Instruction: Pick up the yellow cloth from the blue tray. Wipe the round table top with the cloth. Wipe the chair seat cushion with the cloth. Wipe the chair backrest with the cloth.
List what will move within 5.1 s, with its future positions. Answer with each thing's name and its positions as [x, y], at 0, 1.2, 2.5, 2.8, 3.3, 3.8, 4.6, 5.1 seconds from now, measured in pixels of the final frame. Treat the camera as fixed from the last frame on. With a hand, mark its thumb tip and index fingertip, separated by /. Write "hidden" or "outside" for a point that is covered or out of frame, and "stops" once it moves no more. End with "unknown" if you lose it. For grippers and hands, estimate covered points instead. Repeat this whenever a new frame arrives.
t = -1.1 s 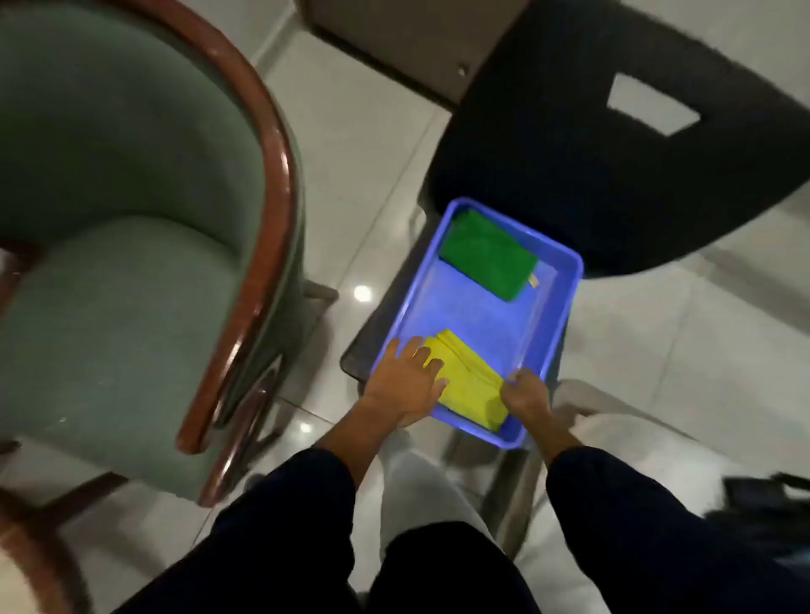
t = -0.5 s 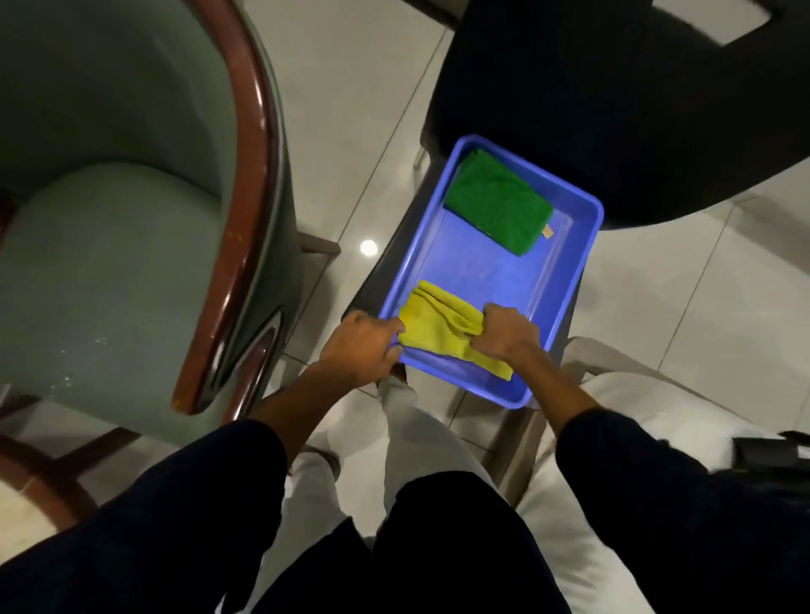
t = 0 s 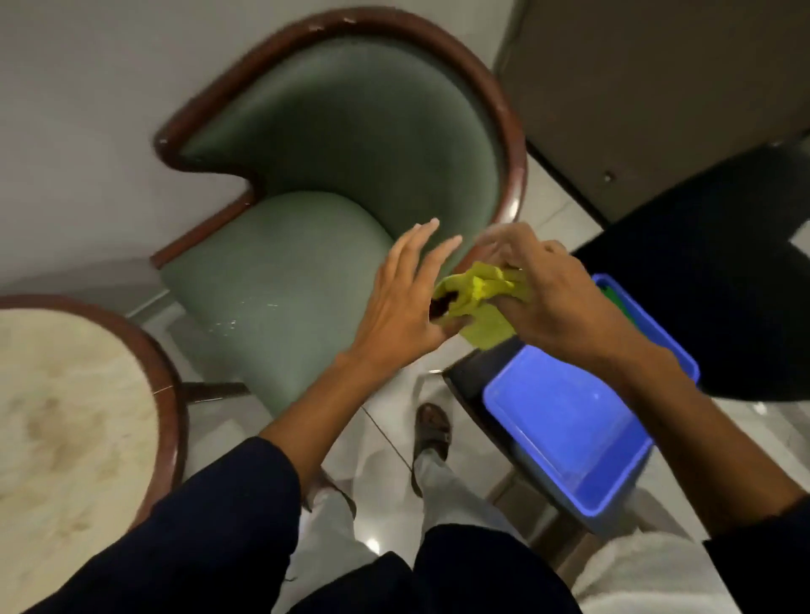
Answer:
yellow cloth: [483, 301] [94, 331] [326, 285] [334, 283] [223, 334] [268, 309] [240, 365] [354, 265]
left hand: [478, 316]/[452, 241] [36, 448]/[6, 444] [160, 338]/[136, 326] [157, 337]/[134, 325] [148, 334]/[133, 322] [152, 335]/[136, 324] [194, 349]/[185, 323] [314, 288]/[320, 262]
right hand: [499, 296]/[482, 246] [65, 329]/[97, 295] [304, 290]/[334, 270] [322, 289]/[341, 269] [209, 358]/[196, 341] [268, 326]/[258, 302] [258, 375]/[278, 356] [351, 263]/[356, 243]

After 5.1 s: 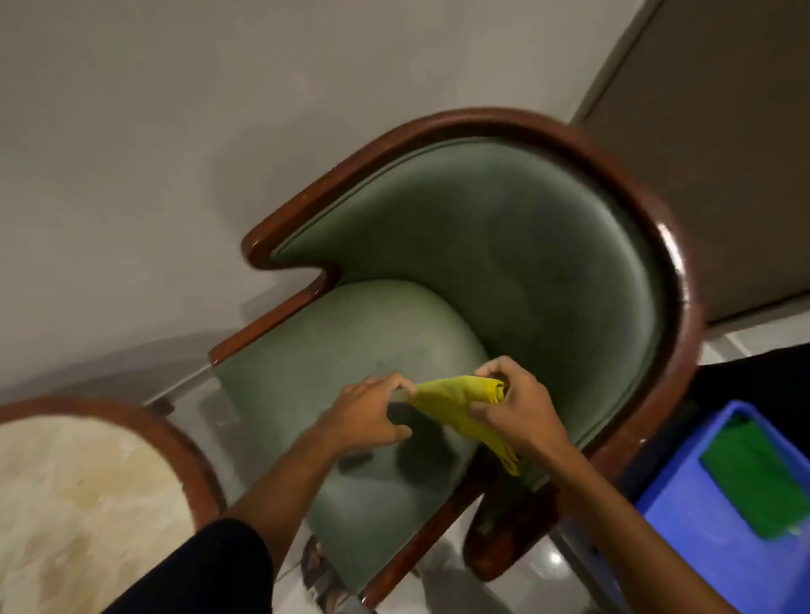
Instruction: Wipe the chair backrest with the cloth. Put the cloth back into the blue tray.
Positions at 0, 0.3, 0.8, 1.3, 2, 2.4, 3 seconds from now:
yellow cloth: [466, 408] [640, 319] [635, 280] [536, 179] [560, 215] [564, 400] outside
left hand: [409, 429]/[414, 392] [576, 359]/[577, 288] [498, 237]/[491, 206] [410, 222]/[362, 146] [415, 188]/[360, 152] [488, 416]/[461, 402] outside
right hand: [470, 413]/[475, 386] [674, 296]/[698, 252] [621, 267]/[709, 236] [532, 155]/[570, 139] [563, 214]/[563, 179] [575, 362]/[576, 359] [750, 561]/[627, 534]

